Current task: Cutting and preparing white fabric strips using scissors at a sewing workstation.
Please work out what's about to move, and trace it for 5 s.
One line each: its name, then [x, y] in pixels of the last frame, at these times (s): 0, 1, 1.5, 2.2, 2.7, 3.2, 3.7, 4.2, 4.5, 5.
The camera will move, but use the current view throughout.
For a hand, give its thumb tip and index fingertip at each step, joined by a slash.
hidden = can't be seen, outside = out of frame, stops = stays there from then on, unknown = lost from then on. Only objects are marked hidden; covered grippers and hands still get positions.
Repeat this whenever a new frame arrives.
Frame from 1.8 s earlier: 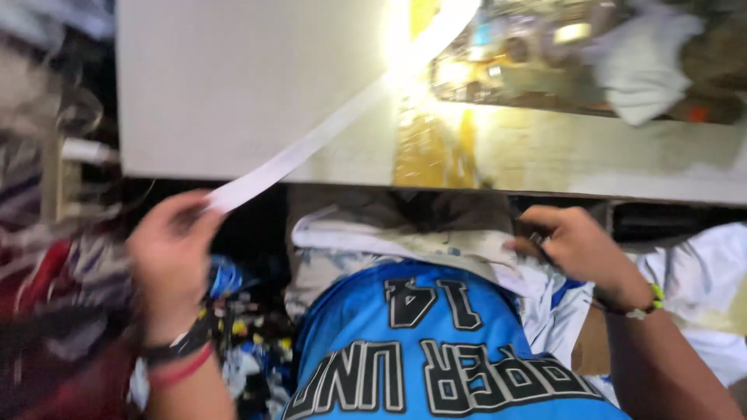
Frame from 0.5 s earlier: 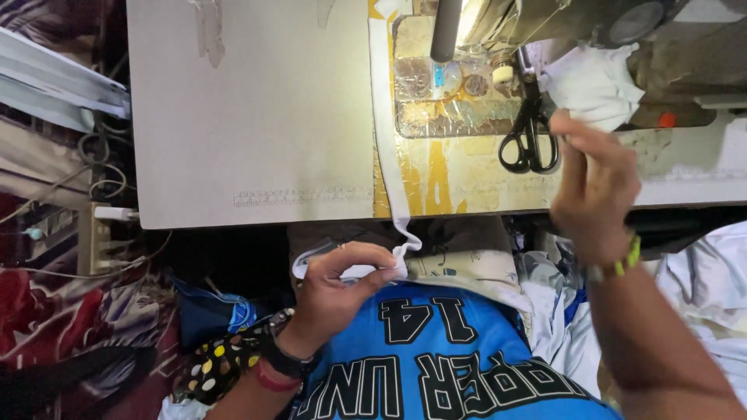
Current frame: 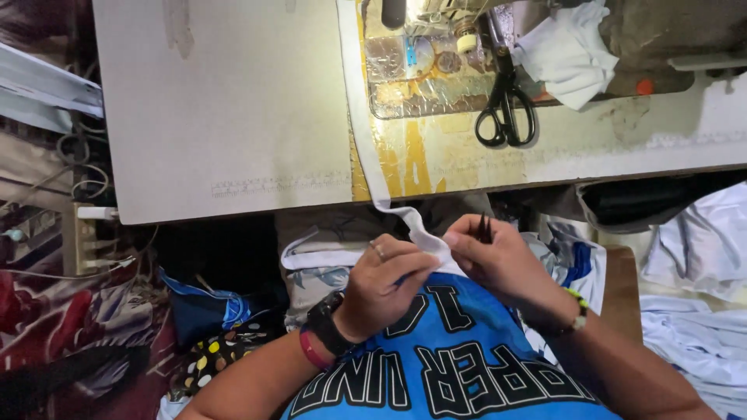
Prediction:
white fabric strip: [376, 181] [306, 163] [298, 189] [301, 181] [309, 199] [314, 176] [333, 189] [331, 187] [278, 177] [296, 62]
blue thread snips: [484, 230] [540, 267] [312, 261] [294, 270] [425, 270] [536, 270] [375, 248] [321, 271] [419, 201] [579, 88]
left hand: [433, 269]/[438, 265] [254, 205]/[256, 199] [297, 275]/[288, 225] [298, 279]/[286, 220] [324, 280]/[315, 265] [288, 203]/[289, 201] [319, 280]/[317, 236] [319, 293]/[319, 246] [223, 275]/[225, 259] [314, 80]/[321, 64]
right hand: [445, 231]/[448, 250] [532, 284]/[534, 261] [340, 266]/[349, 280] [316, 266]/[326, 285] [317, 232]/[348, 223] [530, 298]/[547, 288] [404, 259]/[416, 270] [346, 273]/[361, 291] [523, 136]/[520, 122] [560, 95]/[587, 71]

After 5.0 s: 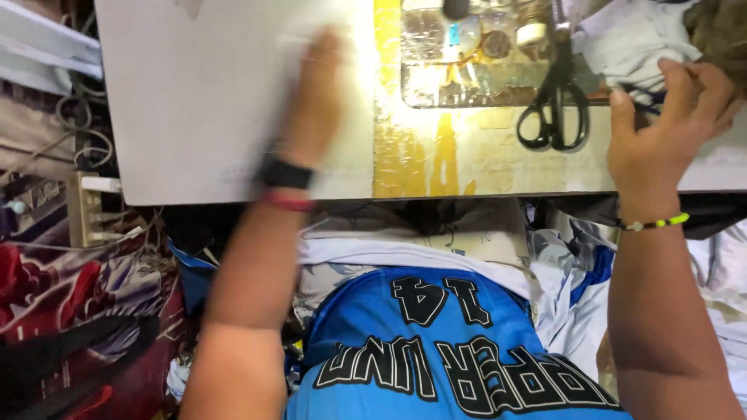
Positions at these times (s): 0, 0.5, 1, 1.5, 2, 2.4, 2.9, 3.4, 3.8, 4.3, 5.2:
white fabric strip: [315, 41] [177, 152] [440, 160] [387, 118] [369, 114] [377, 125] [372, 126] [452, 259] [497, 234] [493, 230] [470, 257]
blue thread snips: [642, 98] [658, 122] stops
left hand: [335, 63]/[344, 43] [241, 232]/[245, 221] [360, 102]/[374, 88] [185, 82]/[179, 74] [177, 97]/[173, 106] [160, 121]/[156, 149] [125, 111]/[127, 130] [464, 226]/[471, 199] [484, 237]/[501, 214] [483, 238]/[495, 223] [478, 257]/[486, 245]
right hand: [616, 100]/[654, 76] [297, 293]/[262, 239] [522, 149]/[510, 146] [596, 147]/[564, 123] [576, 131]/[565, 129] [572, 120]/[570, 133] [609, 133]/[611, 130] [499, 264]/[485, 253] [515, 233]/[519, 224] [520, 232]/[507, 229] [487, 270]/[479, 242]

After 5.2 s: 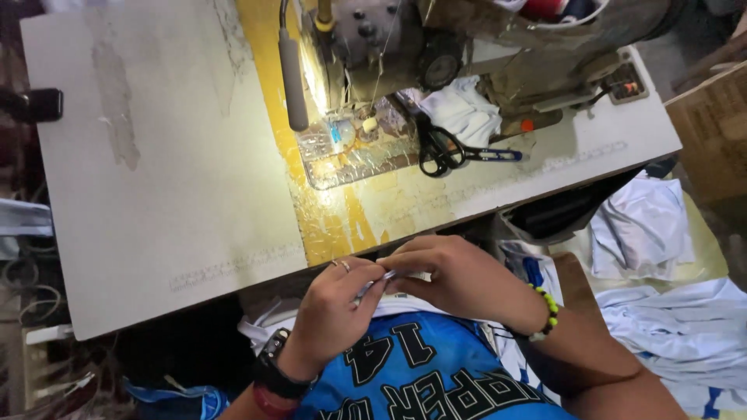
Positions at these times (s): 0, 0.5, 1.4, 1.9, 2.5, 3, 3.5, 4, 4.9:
white fabric strip: [376, 283] [373, 289] [300, 216] [332, 160] [339, 158] [340, 159] [342, 149] [337, 145] [337, 144]
left hand: [385, 283]/[387, 271] [393, 297]/[387, 284] [229, 269]/[235, 291] [324, 176]/[320, 179] [341, 168]/[338, 170] [340, 168]/[339, 170] [339, 161]/[340, 167] [338, 152]/[336, 158] [322, 159]/[331, 165]
right hand: [389, 288]/[376, 269] [390, 292]/[388, 287] [369, 159]/[369, 158] [362, 153]/[358, 146] [359, 152]/[353, 145] [358, 156]/[353, 154] [363, 146]/[357, 139] [358, 147]/[348, 145] [358, 143]/[345, 144]

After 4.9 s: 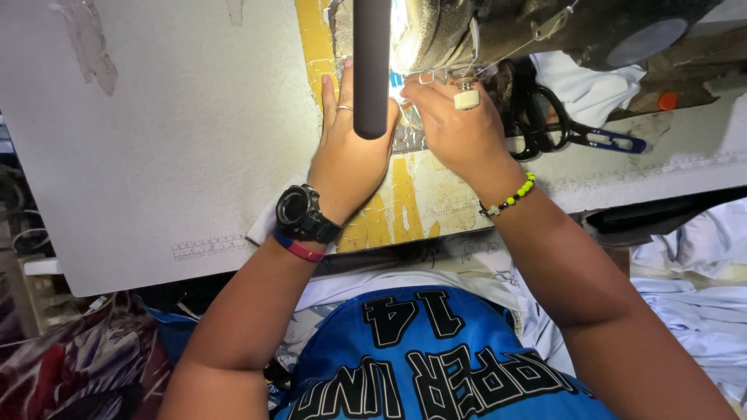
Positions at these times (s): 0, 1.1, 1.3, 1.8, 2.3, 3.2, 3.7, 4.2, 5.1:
white fabric strip: [394, 93] [394, 96] [396, 100] [399, 107] [401, 107] [404, 98] [404, 105] [250, 222] [247, 221]
left hand: [372, 116]/[382, 125] [391, 116]/[383, 127] [388, 116]/[386, 120] [390, 117]/[387, 127] [388, 124]/[387, 125] [397, 126]/[388, 134] [397, 131]/[388, 138] [394, 113]/[383, 116] [392, 114]/[389, 106]
right hand: [423, 95]/[405, 94] [428, 98]/[404, 92] [426, 100]/[404, 91] [429, 101]/[405, 97] [418, 107]/[406, 101] [688, 109]/[734, 78] [666, 125]/[690, 89] [682, 125]/[729, 85] [672, 129]/[731, 85]

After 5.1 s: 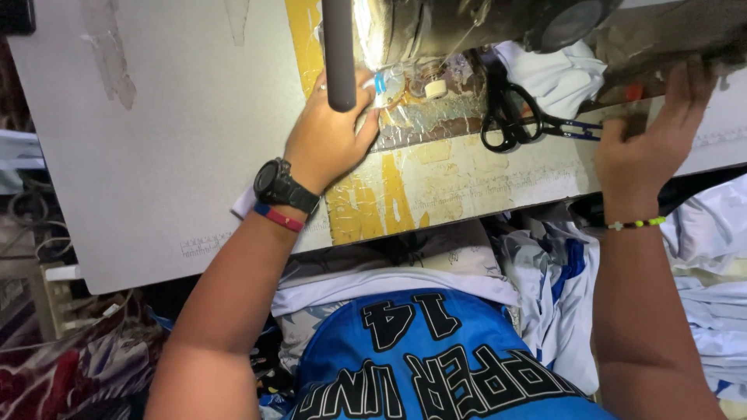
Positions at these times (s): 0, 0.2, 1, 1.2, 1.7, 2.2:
white fabric strip: [244, 204] [245, 201] [237, 170] [231, 173] [300, 107] [300, 107]
blue thread snips: [575, 129] [575, 129] [608, 139] [505, 172] [356, 82] [439, 173]
left hand: [375, 108]/[372, 103] [375, 105]/[374, 92] [360, 42]/[363, 44] [362, 55]/[361, 40] [345, 36]/[335, 23] outside
right hand: [638, 113]/[680, 66] [627, 114]/[639, 78] [618, 142]/[620, 135] [499, 187]/[503, 166] [368, 75]/[354, 98] [444, 156]/[428, 173]

